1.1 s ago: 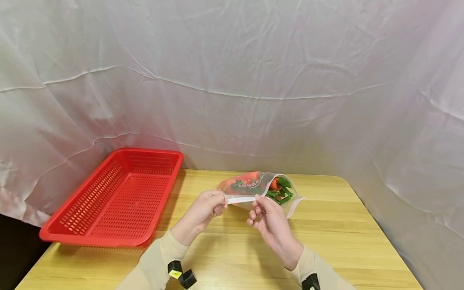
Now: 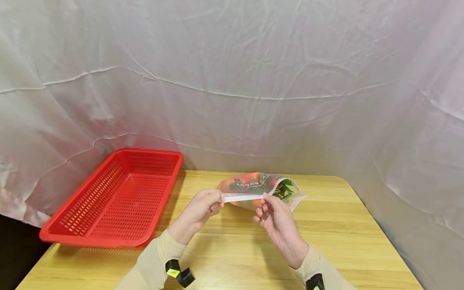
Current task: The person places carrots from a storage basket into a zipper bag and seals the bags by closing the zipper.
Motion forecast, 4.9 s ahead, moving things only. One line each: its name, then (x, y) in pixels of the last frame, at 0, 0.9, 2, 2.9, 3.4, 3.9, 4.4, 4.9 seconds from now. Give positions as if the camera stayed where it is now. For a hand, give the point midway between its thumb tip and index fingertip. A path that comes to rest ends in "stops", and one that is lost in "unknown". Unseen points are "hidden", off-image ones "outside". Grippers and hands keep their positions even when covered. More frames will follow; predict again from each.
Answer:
clear zipper bag filled with carrots: (259, 192) (258, 191) (255, 191) (253, 190) (252, 190) (252, 190) (251, 193) (247, 187)
left hand: (223, 203) (219, 201) (213, 198) (209, 194) (205, 192) (207, 191) (211, 198) (205, 197)
right hand: (265, 197) (271, 196) (287, 193) (296, 191) (304, 189) (303, 189) (301, 202) (293, 203)

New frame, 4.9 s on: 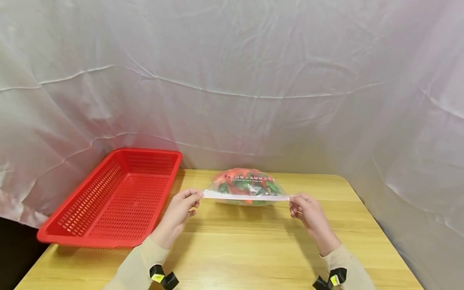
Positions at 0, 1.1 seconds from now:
clear zipper bag filled with carrots: (246, 187) (243, 200)
left hand: (203, 197) (199, 230)
right hand: (291, 202) (288, 235)

